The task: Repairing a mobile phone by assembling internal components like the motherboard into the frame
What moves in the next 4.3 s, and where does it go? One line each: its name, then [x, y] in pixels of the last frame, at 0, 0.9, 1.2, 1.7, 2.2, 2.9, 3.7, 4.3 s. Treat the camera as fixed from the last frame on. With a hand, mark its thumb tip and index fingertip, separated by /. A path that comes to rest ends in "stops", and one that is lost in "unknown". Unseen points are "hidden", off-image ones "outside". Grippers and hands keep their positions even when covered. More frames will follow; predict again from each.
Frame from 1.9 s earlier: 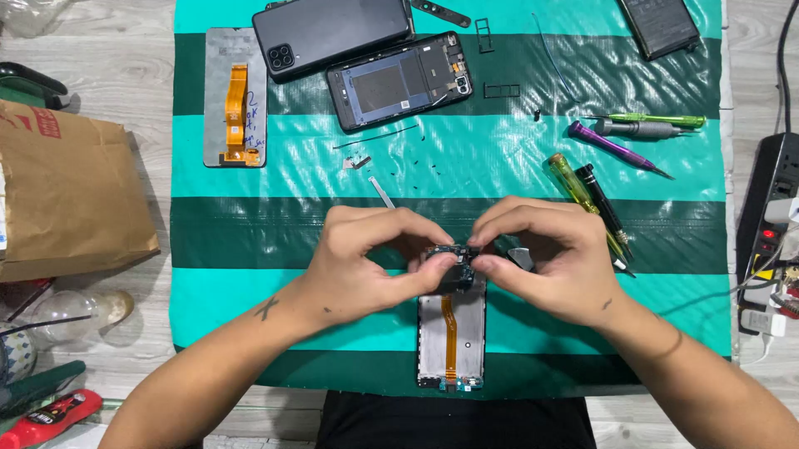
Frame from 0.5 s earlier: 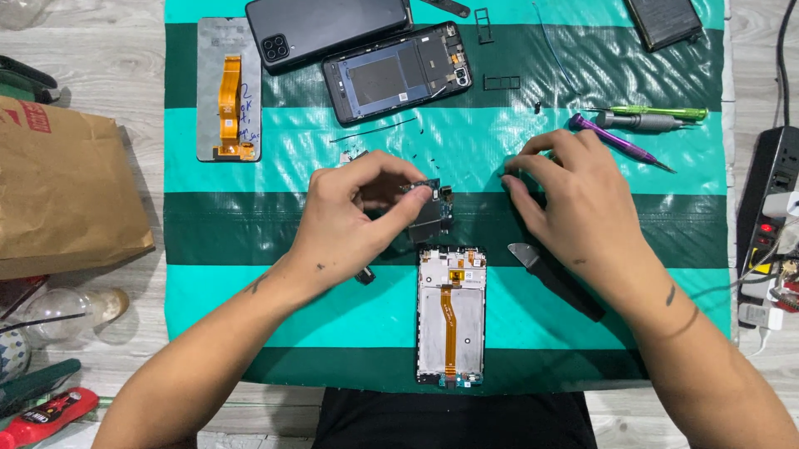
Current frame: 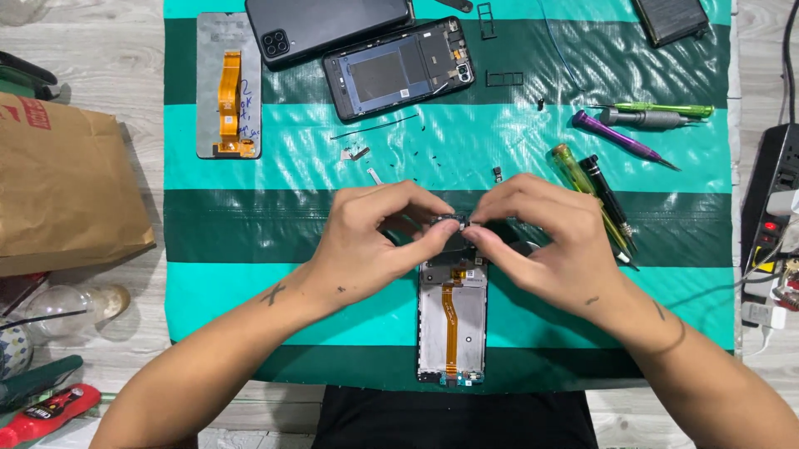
blue phone motherboard: [447, 239] [444, 219] [447, 218] [465, 247] [475, 253] [476, 233] [478, 217] [479, 218]
left hand: [454, 225]/[449, 219] [437, 200]/[433, 195] [431, 211]/[432, 196] [444, 282]/[452, 277] [455, 288]/[452, 291] [442, 274]/[430, 275] [450, 246]/[463, 199] [450, 249]/[459, 202]
right hand: [465, 230]/[478, 222] [512, 171]/[519, 166] [494, 204]/[490, 181] [497, 276]/[484, 259] [495, 285]/[505, 269] [517, 235]/[500, 195] [513, 220]/[513, 208] [525, 227]/[515, 220]

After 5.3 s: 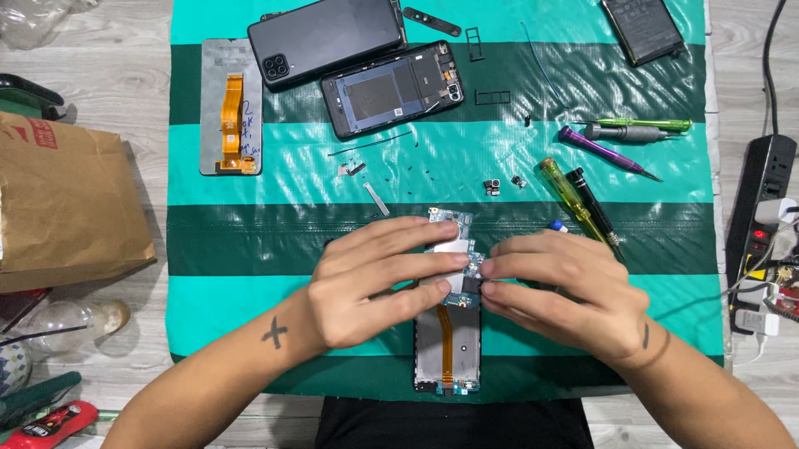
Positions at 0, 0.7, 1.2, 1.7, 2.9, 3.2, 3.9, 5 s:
blue phone motherboard: [453, 257] [454, 261] [454, 256] [448, 263] [452, 276] [422, 212] [448, 247] [458, 256]
larger black camera module: hidden hidden hidden hidden [476, 270] [537, 165] [511, 166] [511, 166]
left hand: [447, 295]/[456, 274] [445, 292]/[455, 274] [421, 285]/[442, 277] [451, 274]/[447, 244] [441, 280]/[450, 279] [418, 219]/[415, 198] [447, 252]/[433, 231] [444, 263]/[452, 228]
right hand: [488, 298]/[485, 288] [506, 305]/[491, 287] [497, 284]/[471, 280] [480, 274]/[481, 235] [485, 278]/[504, 261] [527, 173]/[542, 164] [473, 257]/[488, 240] [490, 255]/[489, 235]

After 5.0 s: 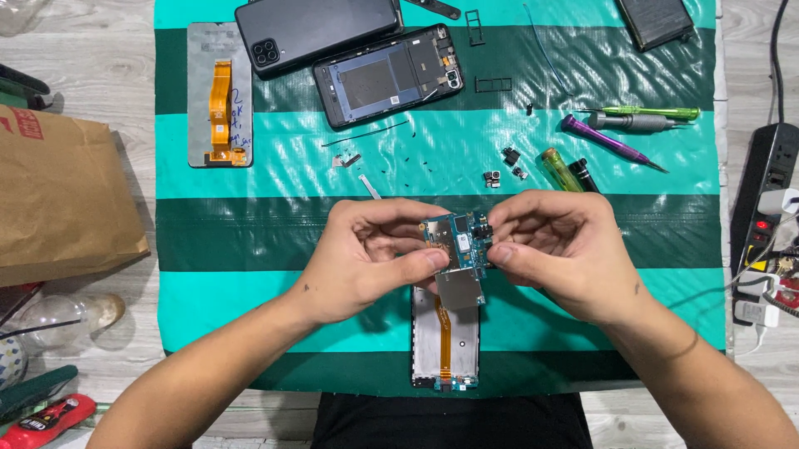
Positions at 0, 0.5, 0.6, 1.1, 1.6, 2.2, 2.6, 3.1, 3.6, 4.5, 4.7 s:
blue phone motherboard: [457, 253] [459, 243] [461, 247] [447, 228] [445, 237] [448, 268] [448, 279] [460, 247] [397, 197] [437, 236] [437, 239]
black-handled knife: [540, 271] [540, 271] [540, 271] [540, 271] [540, 271] [540, 271] [540, 271] [540, 271] [549, 282] [525, 255] [523, 258]
left hand: [443, 261]/[451, 224] [445, 255]/[453, 220] [447, 255]/[455, 227] [431, 236]/[428, 199] [444, 254]/[439, 236] [439, 277]/[448, 269] [421, 261]/[451, 271] [411, 224]/[445, 216] [398, 192]/[406, 176] [443, 236]/[448, 202] [448, 241]/[454, 207]
right hand: [490, 252]/[490, 231] [485, 261]/[491, 228] [483, 262]/[489, 237] [481, 271]/[481, 237] [492, 258]/[499, 246] [495, 286]/[501, 259] [487, 303]/[493, 245] [487, 289]/[523, 238] [520, 279]/[580, 265] [521, 268]/[512, 249] [509, 266]/[498, 247]

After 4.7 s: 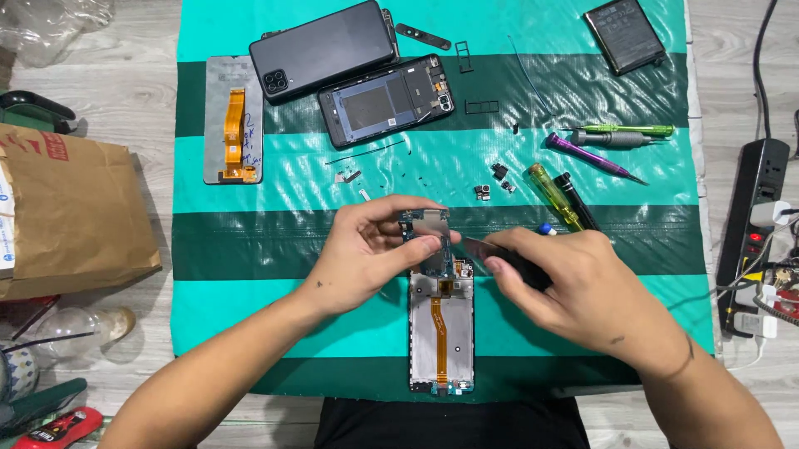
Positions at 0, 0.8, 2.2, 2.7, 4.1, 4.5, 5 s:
blue phone motherboard: [428, 242] [434, 240] [432, 240] [434, 259] [427, 295] [430, 301] [445, 270]
black-handled knife: [507, 259] [497, 266] [507, 267] [527, 244] hidden hidden [536, 268]
left hand: [438, 243]/[444, 214] [444, 252]/[456, 218] [440, 251]/[450, 223] [444, 264]/[452, 243] [407, 218]/[461, 268] [415, 222]/[457, 276] [430, 255]/[446, 283]
right hand: [494, 267]/[484, 250] [479, 269]/[468, 269] [485, 274]/[477, 265] [500, 244]/[496, 235] [467, 322]/[444, 248] [457, 319]/[450, 268] [468, 300]/[483, 243]

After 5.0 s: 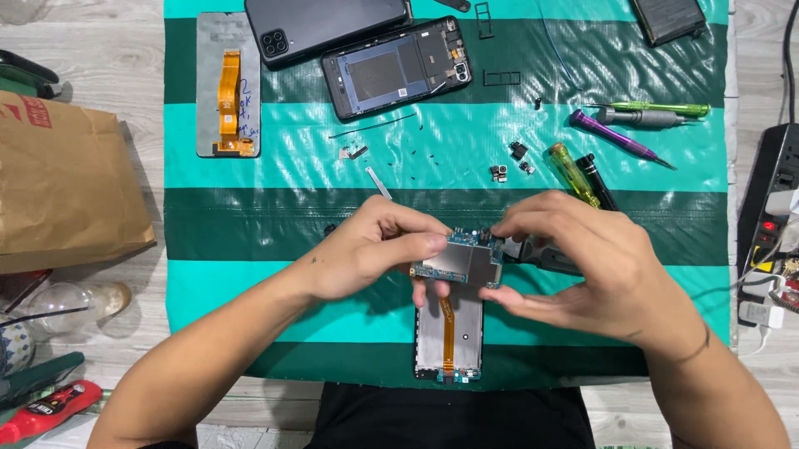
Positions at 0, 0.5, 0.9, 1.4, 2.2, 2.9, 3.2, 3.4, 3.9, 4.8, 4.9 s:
blue phone motherboard: [459, 259] [472, 226] [568, 203] [561, 123] [542, 124] [541, 121] [539, 121] [539, 120] [550, 110] stops
left hand: [445, 242]/[459, 273] [446, 225]/[457, 224] [454, 239]/[455, 225] [467, 287]/[471, 256] [467, 252]/[484, 243] [464, 259]/[467, 250] [408, 205]/[422, 201] [422, 229]/[427, 212] [415, 238]/[414, 238] [420, 251]/[413, 240] [427, 260]/[418, 241]
right hand: [484, 292]/[504, 231] [490, 276]/[520, 208] [551, 195]/[550, 195] [574, 136]/[562, 125] [557, 141]/[549, 132] [554, 145]/[546, 132] [549, 153]/[542, 134] [549, 151]/[544, 135] [568, 128]/[565, 124] [502, 201]/[495, 187] [475, 249]/[469, 220]

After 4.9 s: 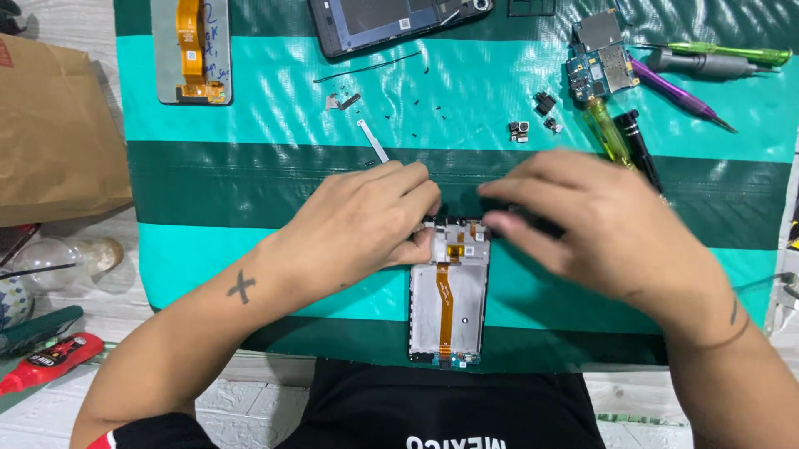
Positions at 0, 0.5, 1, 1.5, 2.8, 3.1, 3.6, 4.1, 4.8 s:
phone frame with orange flex cable: [449, 291] [451, 243] [440, 209] [450, 202] [574, 103] [436, 258] [443, 296] [449, 308] [454, 321]
open black phone back housing: [398, 12] [398, 12] [398, 12] [398, 12] [398, 12] [398, 12] outside outside [458, 50]
left hand: [430, 234]/[419, 212] [415, 157]/[413, 147] [388, 112]/[384, 99] [385, 120]/[397, 85] outside outside [297, 30]/outside [344, 55]/[320, 35] [366, 149]/[324, 101]
right hand: [487, 226]/[482, 190] [499, 224]/[465, 134] [489, 244]/[459, 150] [500, 241]/[472, 142] [574, 151]/[585, 49] [462, 272]/[439, 195] [466, 266]/[459, 241] [475, 265]/[463, 238] [572, 148]/[608, 76]

